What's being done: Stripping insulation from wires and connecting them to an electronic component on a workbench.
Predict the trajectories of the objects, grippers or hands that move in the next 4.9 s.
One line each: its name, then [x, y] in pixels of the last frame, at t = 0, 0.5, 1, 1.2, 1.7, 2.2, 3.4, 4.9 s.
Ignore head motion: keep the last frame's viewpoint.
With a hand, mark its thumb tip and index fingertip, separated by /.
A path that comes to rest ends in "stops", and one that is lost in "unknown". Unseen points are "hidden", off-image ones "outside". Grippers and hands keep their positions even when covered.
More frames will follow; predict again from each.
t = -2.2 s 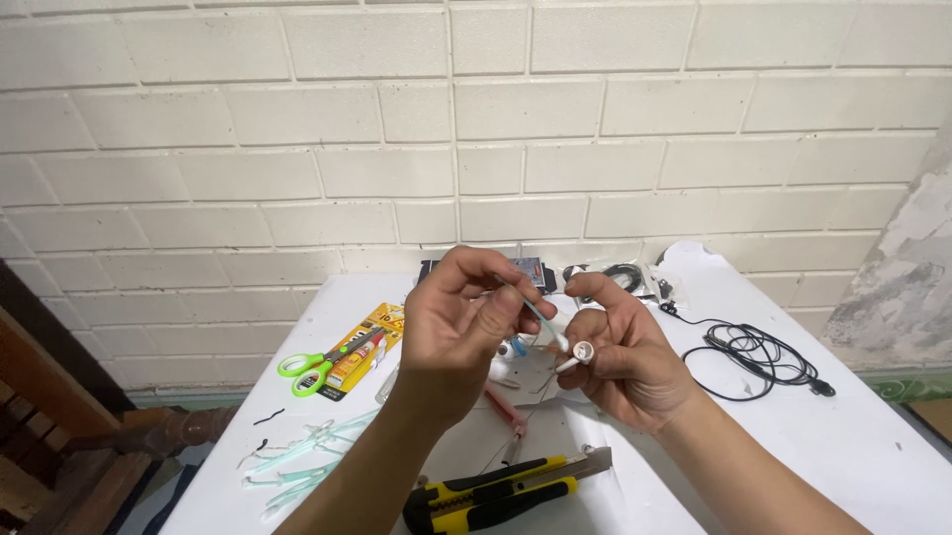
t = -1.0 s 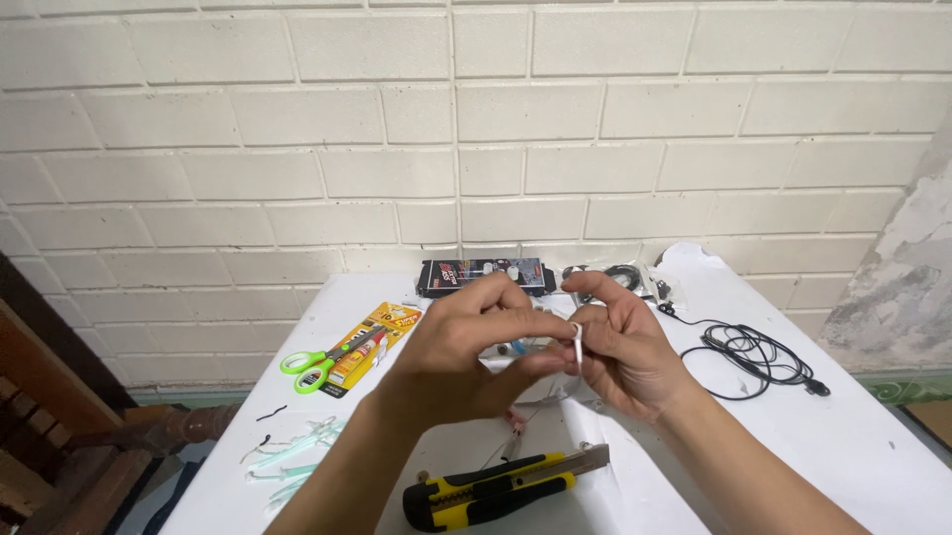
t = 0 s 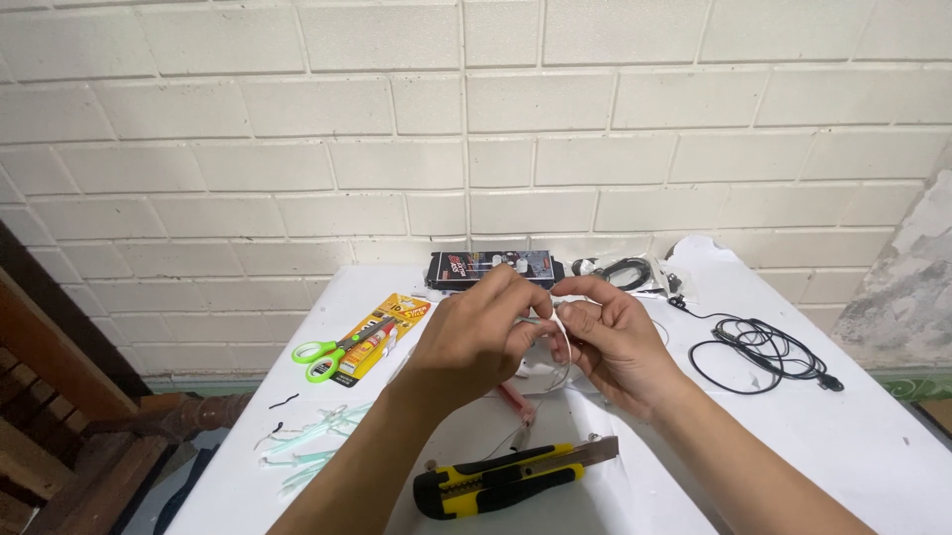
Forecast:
white wired earbud: [553, 314] [536, 313] [561, 300] [564, 300] [558, 303] [558, 328] [594, 347] [590, 339]
mint green floss pick: hidden hidden hidden hidden [452, 338] [476, 305] hidden [505, 336]
small black stick tool: hidden hidden [461, 363] [461, 363] [461, 362] [510, 309] [549, 322] [552, 326]
left hand: [545, 325]/[541, 319] [533, 320]/[524, 312] [504, 305]/[500, 310] [478, 309]/[477, 320] [448, 355]/[453, 360] [494, 316]/[510, 308] [571, 349]/[569, 327] [579, 330]/[579, 322]
right hand: [564, 312]/[555, 294] [544, 316]/[536, 302] [570, 288]/[558, 287] [574, 287]/[565, 281] [571, 294]/[565, 286] [568, 327]/[564, 312] [607, 348]/[599, 328] [593, 348]/[600, 326]

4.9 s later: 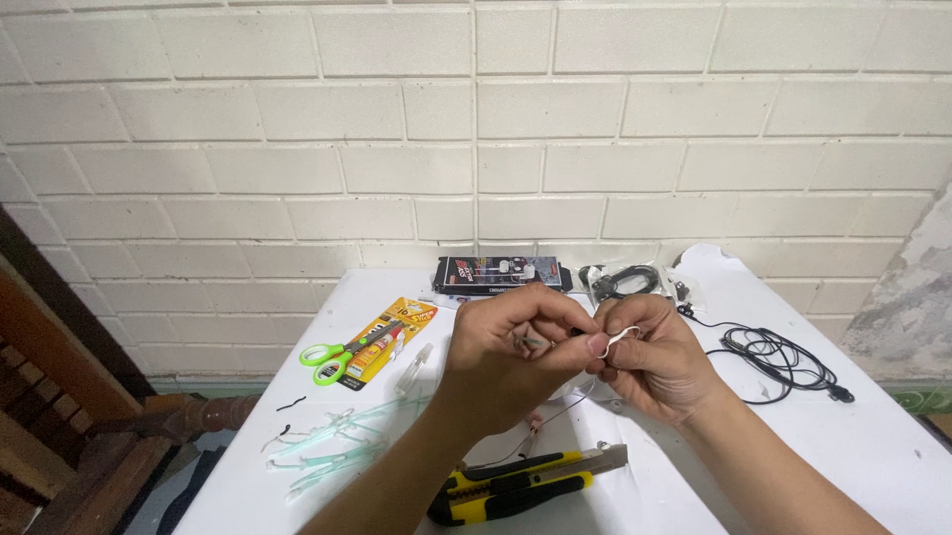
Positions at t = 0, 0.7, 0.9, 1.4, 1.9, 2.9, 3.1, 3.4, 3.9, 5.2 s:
white wired earbud: [604, 346] [599, 336] [598, 337] [595, 325] [601, 315] [592, 313] [591, 316] [587, 311] [588, 313] [585, 305]
mint green floss pick: [524, 342] [525, 341] hidden hidden hidden [518, 348] [511, 348] [532, 374] [523, 351] [511, 352]
small black stick tool: [574, 333] hidden hidden hidden [568, 312] [588, 321] [587, 321] [585, 321] [586, 320] [548, 325]
left hand: [599, 338]/[599, 329] [582, 333]/[576, 324] [582, 328]/[568, 327] [586, 330]/[567, 330] [583, 323]/[561, 312] [580, 326]/[570, 329] [572, 317]/[560, 327] [570, 330]/[570, 345] [579, 323]/[568, 333] [565, 329]/[578, 318]
right hand: [608, 356]/[614, 334] [601, 345]/[609, 327] [604, 344]/[611, 328] [603, 332]/[610, 318] [608, 327]/[611, 293] [602, 327]/[610, 311] [601, 328]/[609, 312] [601, 326]/[605, 306] [602, 328]/[606, 311] [600, 320]/[598, 299]

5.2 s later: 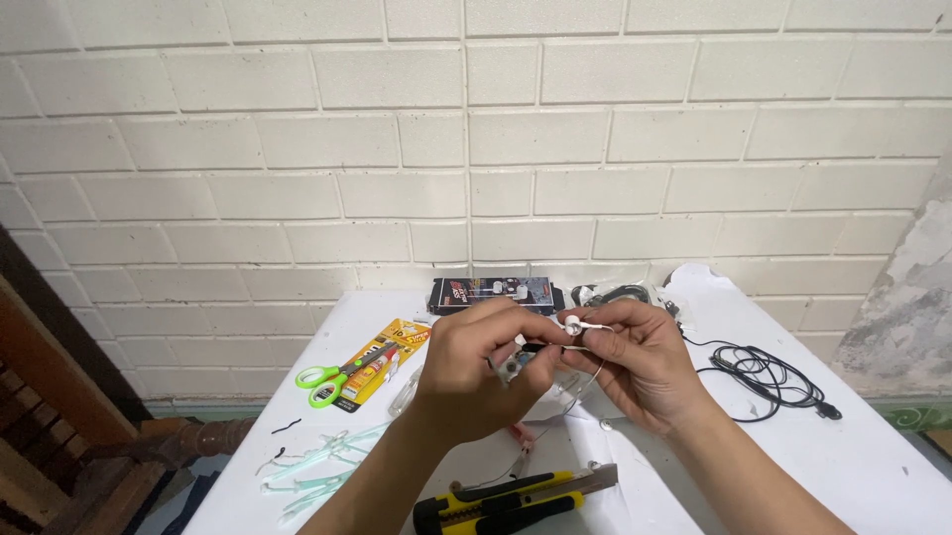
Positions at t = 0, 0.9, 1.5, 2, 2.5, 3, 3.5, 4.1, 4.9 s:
white wired earbud: [574, 325] [556, 324] [549, 320] [538, 328] [542, 331] [547, 342] [556, 321] [556, 320] [552, 328]
mint green floss pick: [500, 373] hidden hidden hidden hidden hidden hidden [502, 362] [488, 353]
small black stick tool: [534, 346] hidden hidden hidden [445, 479] stops
left hand: [552, 350]/[564, 339] [543, 330]/[547, 329] [536, 326]/[535, 324] [526, 334]/[524, 326] [529, 341]/[528, 336] [538, 345]/[532, 347] [525, 339]/[522, 332] [538, 330]/[539, 311] [536, 332]/[536, 317]
right hand: [589, 340]/[586, 320] [575, 346]/[570, 324] [566, 346]/[557, 309] [559, 334]/[543, 339] [573, 318]/[545, 315] [555, 348]/[539, 334] [564, 332]/[552, 310] [564, 331]/[551, 311] [559, 331]/[542, 333]

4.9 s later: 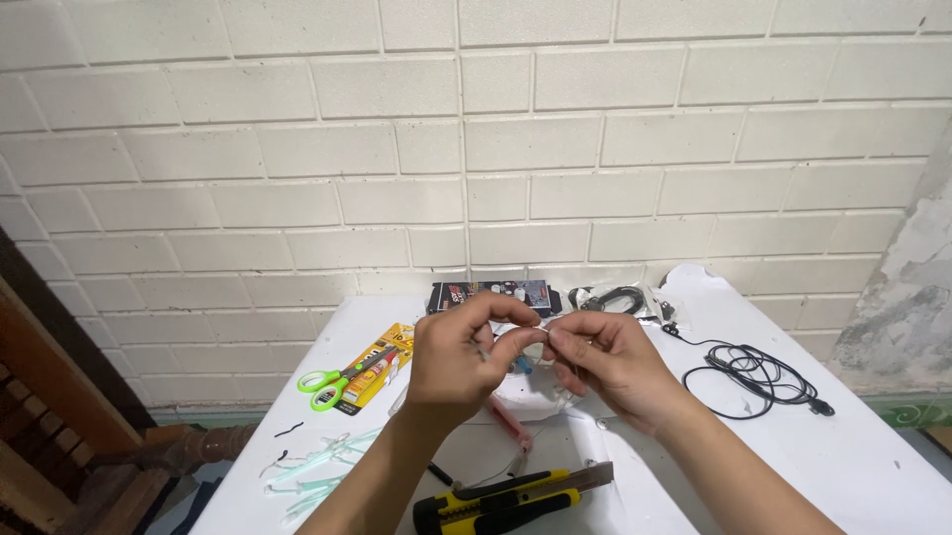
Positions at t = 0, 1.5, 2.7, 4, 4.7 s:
white wired earbud: [544, 328] [547, 341] [557, 358] [550, 373] [546, 379]
mint green floss pick: [482, 354] [494, 370] hidden hidden hidden
left hand: [528, 332]/[527, 318] [532, 340]/[539, 330] [554, 364]/[552, 346] [539, 353]/[534, 355] [527, 347]/[522, 343]
right hand: [552, 332]/[535, 334] [553, 343]/[545, 343] [561, 353]/[555, 357] [550, 360]/[544, 357] [544, 353]/[542, 351]

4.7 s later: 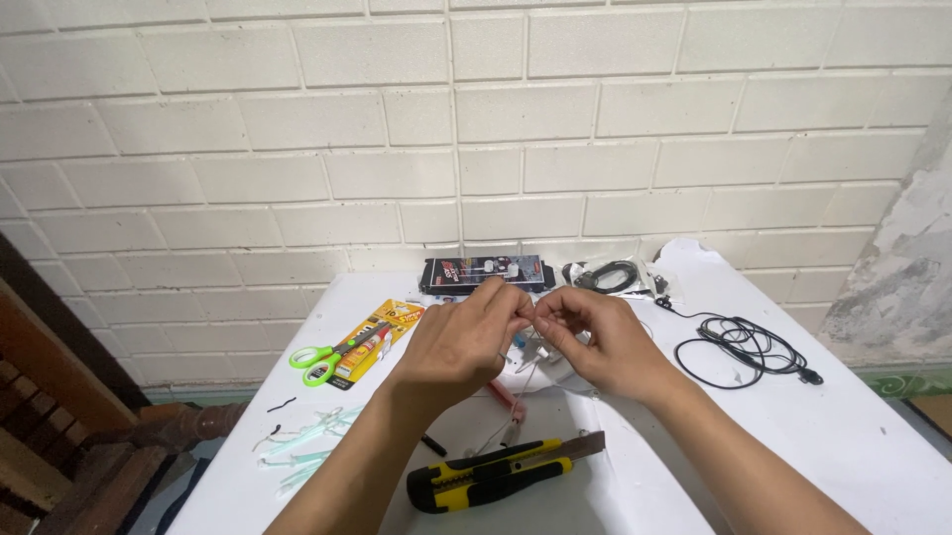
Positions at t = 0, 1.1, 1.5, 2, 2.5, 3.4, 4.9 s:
white wired earbud: [541, 351] [546, 341] [548, 338] [550, 353] [553, 339] [549, 333] [536, 344]
left hand: [522, 318]/[518, 315] [517, 329]/[508, 323] [525, 329]/[521, 325] [521, 322]/[522, 315] [535, 307]/[535, 301] [532, 304]/[526, 307] [521, 314]/[519, 309]
right hand: [539, 325]/[538, 323] [539, 328]/[536, 327] [560, 301]/[554, 299] [544, 310]/[541, 308] [550, 303]/[543, 299] [552, 304]/[547, 300] [543, 309]/[538, 307]

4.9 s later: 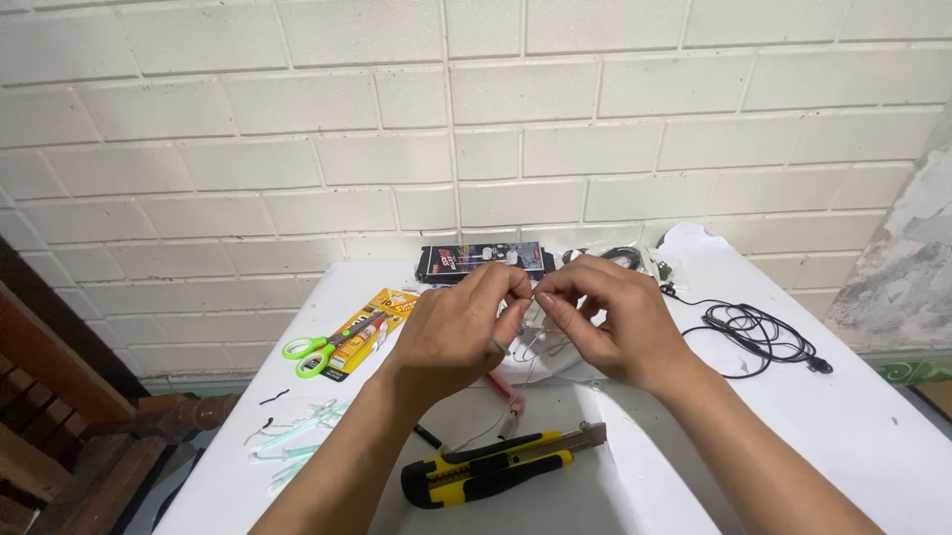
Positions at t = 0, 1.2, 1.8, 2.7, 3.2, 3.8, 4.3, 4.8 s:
white wired earbud: [538, 333] [547, 342] [552, 348] [557, 345] [549, 363] [567, 349] stops
mint green floss pick: [501, 346] hidden [505, 354] [507, 361] [515, 365] [486, 333] [476, 339] hidden
left hand: [523, 302]/[520, 296] [522, 311]/[524, 307] [524, 312]/[526, 305] [532, 310]/[531, 312] [528, 327]/[525, 326] [489, 316]/[486, 320] [461, 340]/[473, 338] [474, 352]/[485, 340]
right hand: [546, 297]/[540, 295] [546, 318]/[565, 290] [541, 327]/[576, 315] [551, 321]/[581, 305] [551, 332]/[562, 304] [561, 319]/[569, 289] stops

